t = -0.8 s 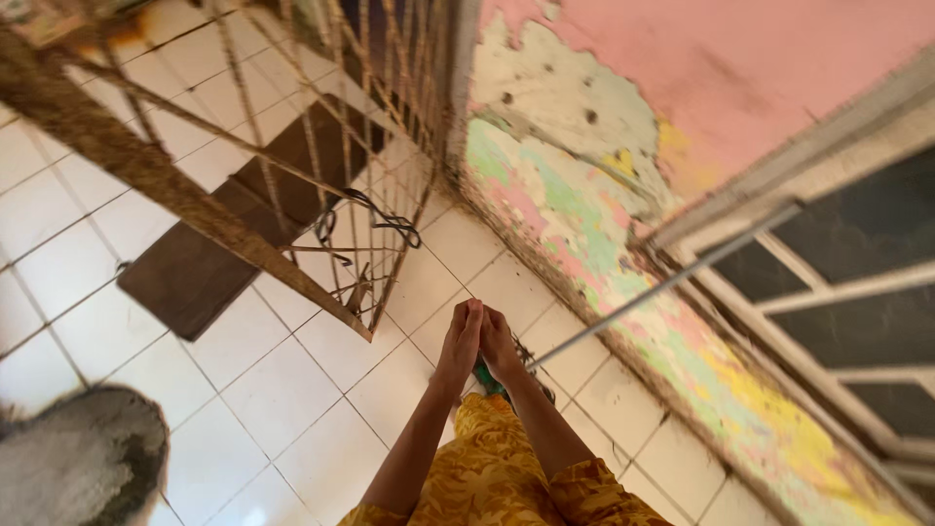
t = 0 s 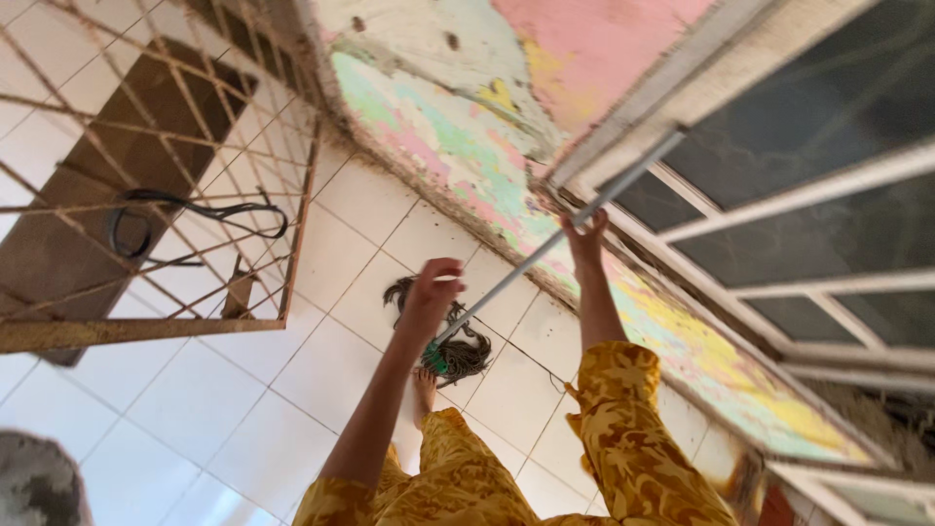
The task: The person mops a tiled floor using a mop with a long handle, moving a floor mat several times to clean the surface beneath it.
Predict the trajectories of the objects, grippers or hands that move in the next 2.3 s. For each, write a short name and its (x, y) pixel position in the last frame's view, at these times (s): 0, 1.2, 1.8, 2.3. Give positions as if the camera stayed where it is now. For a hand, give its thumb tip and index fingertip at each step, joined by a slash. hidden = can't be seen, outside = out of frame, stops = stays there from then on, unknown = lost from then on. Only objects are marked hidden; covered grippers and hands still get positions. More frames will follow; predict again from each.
string mop with grey handle: (526, 264) (338, 269) (426, 368) (309, 364)
left hand: (453, 285)/(456, 265) (380, 309)/(370, 341) (401, 410)/(374, 416) (252, 432)/(224, 441)
right hand: (561, 214)/(598, 206) (336, 292)/(347, 285) (417, 383)/(435, 369) (321, 357)/(322, 364)

